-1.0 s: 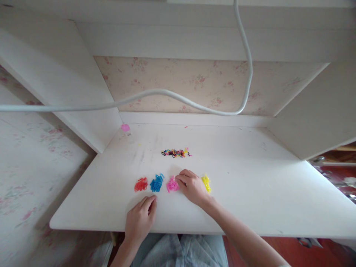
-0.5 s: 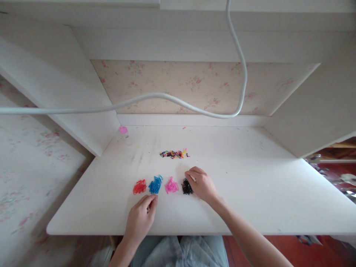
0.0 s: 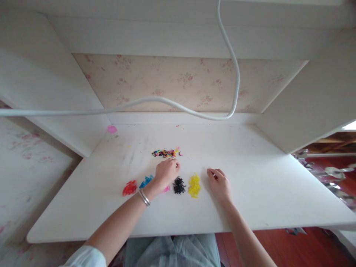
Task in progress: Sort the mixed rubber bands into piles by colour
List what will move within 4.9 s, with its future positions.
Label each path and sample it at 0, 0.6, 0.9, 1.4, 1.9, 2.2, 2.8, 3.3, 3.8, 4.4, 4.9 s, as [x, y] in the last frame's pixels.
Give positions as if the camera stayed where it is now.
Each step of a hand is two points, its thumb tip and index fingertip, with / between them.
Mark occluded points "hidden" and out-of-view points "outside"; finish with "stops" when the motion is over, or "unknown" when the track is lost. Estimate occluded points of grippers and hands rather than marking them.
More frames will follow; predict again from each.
pink rubber band: [181, 155] [184, 154] [181, 153] [166, 180] hidden hidden hidden hidden hidden hidden hidden
black rubber band: [180, 154] [180, 154] [180, 154] [180, 154] [180, 154] [180, 154] [181, 156] [180, 178] hidden hidden hidden
left hand: [178, 165]/[177, 166] [182, 155]/[183, 157] [181, 154]/[181, 156] [165, 176]/[166, 180] [156, 176]/[158, 177] [140, 203]/[143, 199] [137, 205]/[139, 201] [139, 206]/[141, 202] [144, 198]/[146, 194] [168, 160]/[167, 161] [166, 156]/[165, 156]
right hand: [210, 171]/[207, 172] [210, 170]/[206, 171] [209, 170]/[206, 172] [209, 171]/[205, 172] [207, 172]/[204, 172] [190, 163]/[188, 163] [184, 158]/[182, 160] [183, 177]/[180, 179] [199, 172]/[197, 172] [208, 173]/[204, 173] [208, 172]/[204, 173]

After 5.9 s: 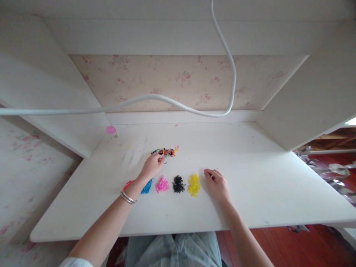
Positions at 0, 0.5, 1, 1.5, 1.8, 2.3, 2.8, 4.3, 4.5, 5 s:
black rubber band: [165, 161] [182, 180] hidden hidden hidden hidden hidden hidden hidden hidden
yellow rubber band: hidden hidden hidden hidden hidden [177, 154] [177, 154] [177, 151] [177, 152] [194, 177]
left hand: [165, 159]/[165, 161] [181, 178]/[179, 181] [156, 176]/[158, 178] [136, 201]/[138, 199] [138, 201]/[139, 199] [139, 202]/[140, 200] [139, 202]/[140, 200] [179, 156]/[178, 155] [178, 157]/[178, 156] [194, 173]/[194, 176]
right hand: [207, 172]/[203, 173] [207, 172]/[203, 173] [204, 171]/[201, 172] [179, 154]/[176, 152] [176, 152]/[175, 153] [183, 152]/[181, 153] [183, 155]/[182, 158] [210, 172]/[206, 174] stops

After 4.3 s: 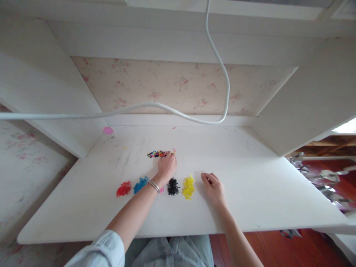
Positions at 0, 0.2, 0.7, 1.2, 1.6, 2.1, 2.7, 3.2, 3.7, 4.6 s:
yellow rubber band: [173, 154] [173, 155] [189, 180] hidden hidden hidden hidden hidden hidden hidden
pink rubber band: [174, 150] [174, 150] [174, 150] [174, 150] [174, 150] [174, 149] [168, 164] [160, 182] hidden hidden
left hand: [175, 158]/[174, 157] [174, 159]/[174, 158] [188, 176]/[188, 178] [162, 178]/[164, 179] [124, 206]/[126, 203] [127, 203]/[129, 200] [129, 205]/[130, 201] [130, 206]/[132, 202] [139, 195]/[143, 193] [174, 151]/[172, 148]
right hand: [204, 175]/[200, 177] [203, 175]/[200, 177] [203, 175]/[200, 177] [201, 174]/[198, 176] [182, 158]/[180, 159] [175, 151]/[175, 152] [172, 165]/[170, 166] [162, 181]/[164, 186] [184, 174]/[181, 176] [204, 173]/[200, 175]

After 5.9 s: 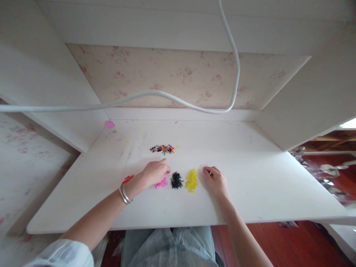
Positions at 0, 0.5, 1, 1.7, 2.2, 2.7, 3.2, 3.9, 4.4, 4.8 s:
black rubber band: hidden hidden hidden hidden [158, 148] [163, 150] [165, 153] [178, 180] hidden hidden
left hand: [162, 172]/[168, 175] [159, 172]/[166, 174] [140, 201]/[145, 198] [138, 202]/[145, 198] [137, 202]/[145, 198] [138, 202]/[145, 199] [139, 201]/[144, 198] [156, 199]/[160, 196] [160, 169]/[159, 169] [164, 162]/[164, 163]
right hand: [205, 169]/[202, 170] [205, 169]/[202, 170] [192, 164]/[190, 165] [156, 151]/[159, 153] [160, 149]/[160, 152] [164, 150]/[162, 152] [166, 153]/[165, 155] [181, 181]/[178, 181] [204, 176]/[200, 177] [206, 178]/[201, 178]

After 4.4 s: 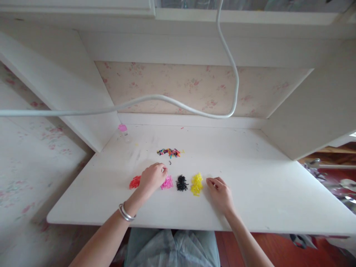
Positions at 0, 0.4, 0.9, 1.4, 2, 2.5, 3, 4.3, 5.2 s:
black rubber band: [170, 162] [171, 163] [183, 175] hidden hidden hidden hidden hidden hidden
left hand: [167, 169]/[166, 170] [171, 164]/[170, 165] [182, 174]/[183, 176] unknown
right hand: [208, 180]/[205, 181] [210, 181]/[206, 182] [209, 181]/[205, 182] [209, 181]/[205, 182] [182, 165]/[180, 167] [170, 156]/[171, 158] [173, 157]/[174, 162] [176, 156]/[175, 159] [172, 165]/[170, 169]

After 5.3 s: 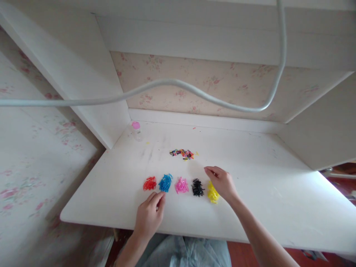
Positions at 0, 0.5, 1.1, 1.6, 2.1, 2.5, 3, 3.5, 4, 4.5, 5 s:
pink rubber band: hidden hidden hidden [187, 154] [186, 156] [185, 173] [183, 182] hidden hidden hidden hidden
red rubber band: hidden hidden hidden hidden hidden hidden hidden hidden [189, 158] [185, 161] [152, 178]
left hand: [164, 198]/[167, 194] [192, 164]/[190, 165] [192, 158]/[189, 157] [188, 157]/[187, 158] [186, 156]/[185, 157] [185, 174]/[183, 174] [182, 188]/[181, 185] [162, 201]/[160, 198] [156, 198]/[155, 197] [157, 202]/[157, 200] [157, 202]/[157, 200]
right hand: [208, 170]/[204, 171] [230, 183]/[224, 182] [232, 182]/[225, 182] [231, 183]/[224, 183] [230, 184]/[224, 183] [228, 185]/[223, 184] [228, 183]/[222, 183] [197, 163]/[194, 163] [192, 159]/[190, 160] [186, 163]/[185, 164] [155, 178]/[156, 182]

